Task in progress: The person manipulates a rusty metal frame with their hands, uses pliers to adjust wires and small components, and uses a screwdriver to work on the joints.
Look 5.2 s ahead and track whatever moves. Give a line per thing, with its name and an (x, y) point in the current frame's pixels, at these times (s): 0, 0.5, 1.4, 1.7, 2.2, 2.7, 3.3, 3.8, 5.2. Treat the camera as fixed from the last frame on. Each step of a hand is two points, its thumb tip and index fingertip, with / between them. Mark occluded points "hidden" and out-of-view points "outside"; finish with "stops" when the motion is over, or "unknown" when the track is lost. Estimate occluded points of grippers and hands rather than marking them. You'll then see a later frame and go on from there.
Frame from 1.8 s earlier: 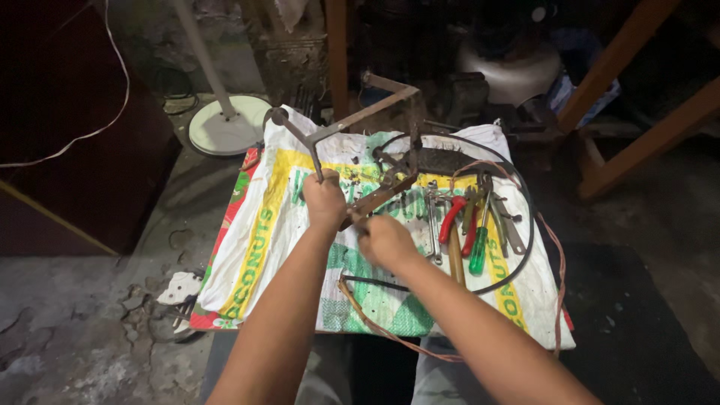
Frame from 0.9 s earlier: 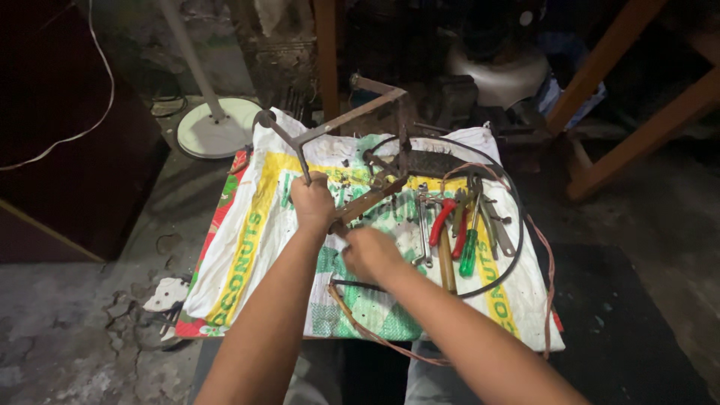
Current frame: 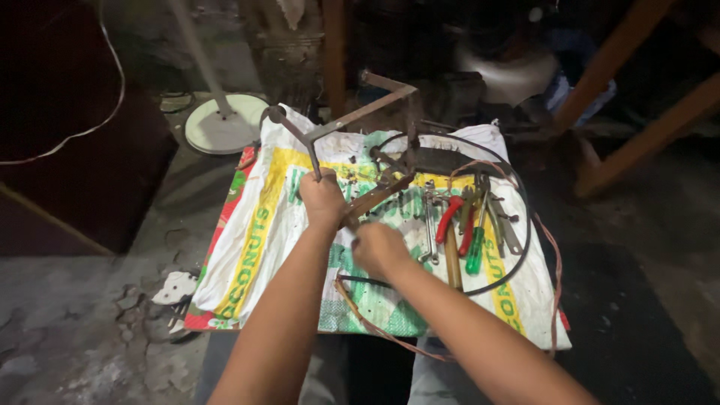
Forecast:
rusty metal frame: (370, 145) (369, 144) (369, 147) (371, 141) (389, 150) (368, 98) (362, 160) (375, 171) (374, 167)
folded brown sandpaper: (352, 222) (348, 228) (391, 194) (405, 204) (403, 202) (422, 192) (406, 192) (396, 196) (394, 186)
left hand: (327, 173)/(333, 188) (329, 175)/(335, 187) (332, 177)/(332, 194) (331, 162)/(305, 145) (390, 127)/(384, 124) (327, 92)/(322, 112) (326, 190)/(288, 163) (364, 194)/(352, 173) (382, 133)/(369, 150)
right hand: (358, 245)/(359, 242) (359, 248)/(359, 245) (397, 212)/(387, 193) (406, 202)/(401, 191) (404, 201)/(400, 190) (429, 188)/(423, 189) (407, 189)/(406, 182) (396, 194)/(394, 194) (394, 198)/(394, 200)

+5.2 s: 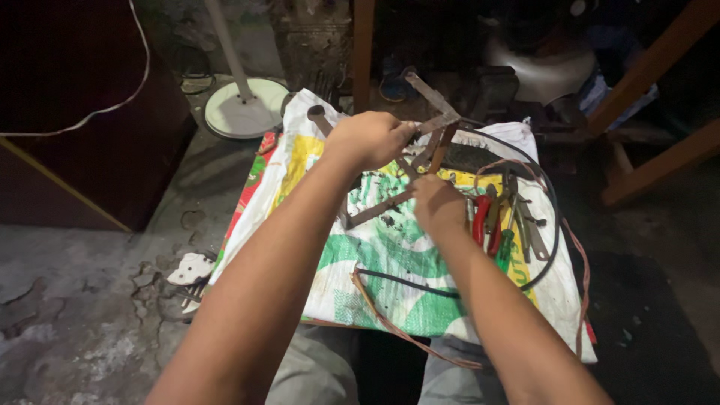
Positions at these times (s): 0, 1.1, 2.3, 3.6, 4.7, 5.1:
folded brown sandpaper: (416, 181) (419, 202) (419, 193) (420, 186) (403, 204) (419, 187)
left hand: (412, 125)/(396, 141) (403, 151)/(404, 145) (329, 148)/(349, 177) stops
right hand: (416, 194)/(415, 195) (411, 202)/(411, 198) (413, 194)/(412, 189) (424, 200)/(415, 193) (407, 217)/(395, 204) (419, 203)/(405, 193)

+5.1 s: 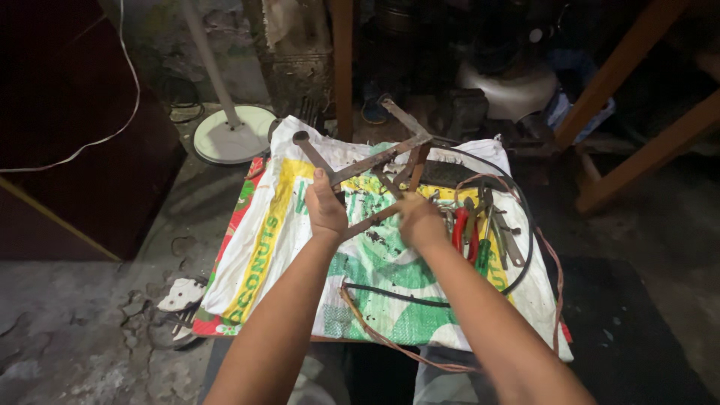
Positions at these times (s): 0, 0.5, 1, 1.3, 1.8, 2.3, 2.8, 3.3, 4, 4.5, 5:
folded brown sandpaper: (403, 204) (389, 219) (404, 204) (397, 212) (404, 206) (392, 216) (399, 210) (402, 208) (392, 213) (359, 225) (357, 228)
right hand: (404, 219)/(390, 210) (396, 220)/(387, 214) (402, 224)/(394, 208) (398, 225)/(389, 213) (400, 217)/(398, 211) (391, 230)/(384, 220) (400, 219)/(388, 213) (394, 217)/(389, 210) (398, 214)/(384, 212) (365, 231)/(356, 228) (366, 233)/(357, 230)

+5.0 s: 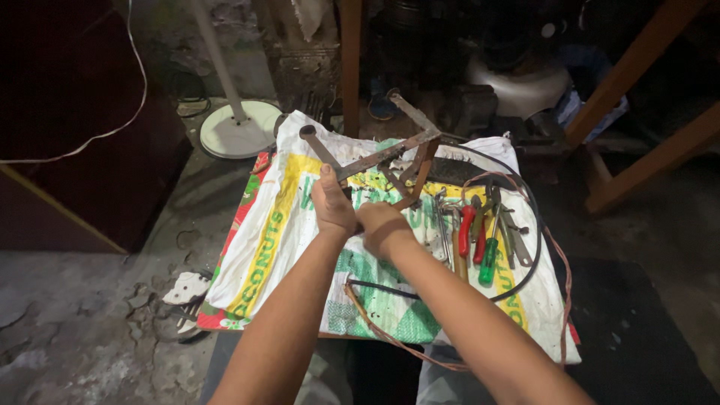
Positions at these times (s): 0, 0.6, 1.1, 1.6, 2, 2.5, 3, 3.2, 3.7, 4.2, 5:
folded brown sandpaper: (361, 223) (367, 216) (385, 208) (394, 205) stops
green-handled screwdriver: (492, 244) (492, 244) (492, 244) (486, 253) (499, 230) (412, 218) (388, 240) (396, 233) (395, 238) (377, 252) (382, 242)
right hand: (370, 228)/(361, 224) (386, 229)/(361, 217) (392, 222)/(394, 208) (460, 240)/(490, 222) (494, 235)/(520, 200) (403, 226)/(399, 209) (409, 257)/(389, 244) (409, 242)/(395, 236) (408, 252)/(397, 250) (394, 268)/(378, 252) (391, 265)/(383, 258)

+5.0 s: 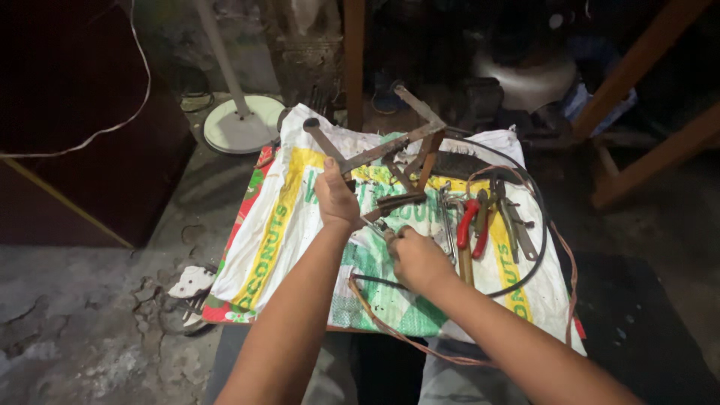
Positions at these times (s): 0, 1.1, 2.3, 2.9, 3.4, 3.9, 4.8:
folded brown sandpaper: (401, 199) (401, 199) (401, 199) (401, 199) (392, 199) (370, 212) (367, 218)
green-handled screwdriver: (389, 236) (376, 223) (502, 210) (503, 217) stops
right hand: (398, 260)/(390, 253) (377, 231)/(374, 218) (472, 207)/(466, 195) (459, 201)/(449, 186) (404, 203)/(395, 195) (365, 212)/(370, 213) (364, 228)/(370, 232)

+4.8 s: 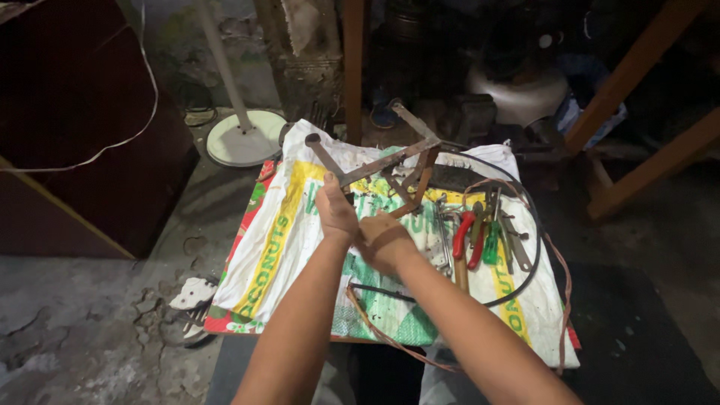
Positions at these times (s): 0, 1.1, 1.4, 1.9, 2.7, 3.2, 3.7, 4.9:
folded brown sandpaper: (363, 230) (369, 227) (381, 217) (379, 218) (387, 214) (383, 216) (377, 218) (369, 226)
right hand: (361, 239)/(367, 244) (372, 223)/(378, 231) (383, 214)/(381, 218) (386, 224)/(386, 229) (396, 210)/(400, 219) (389, 210)/(387, 214) (386, 212)/(387, 217) (373, 220)/(381, 236)

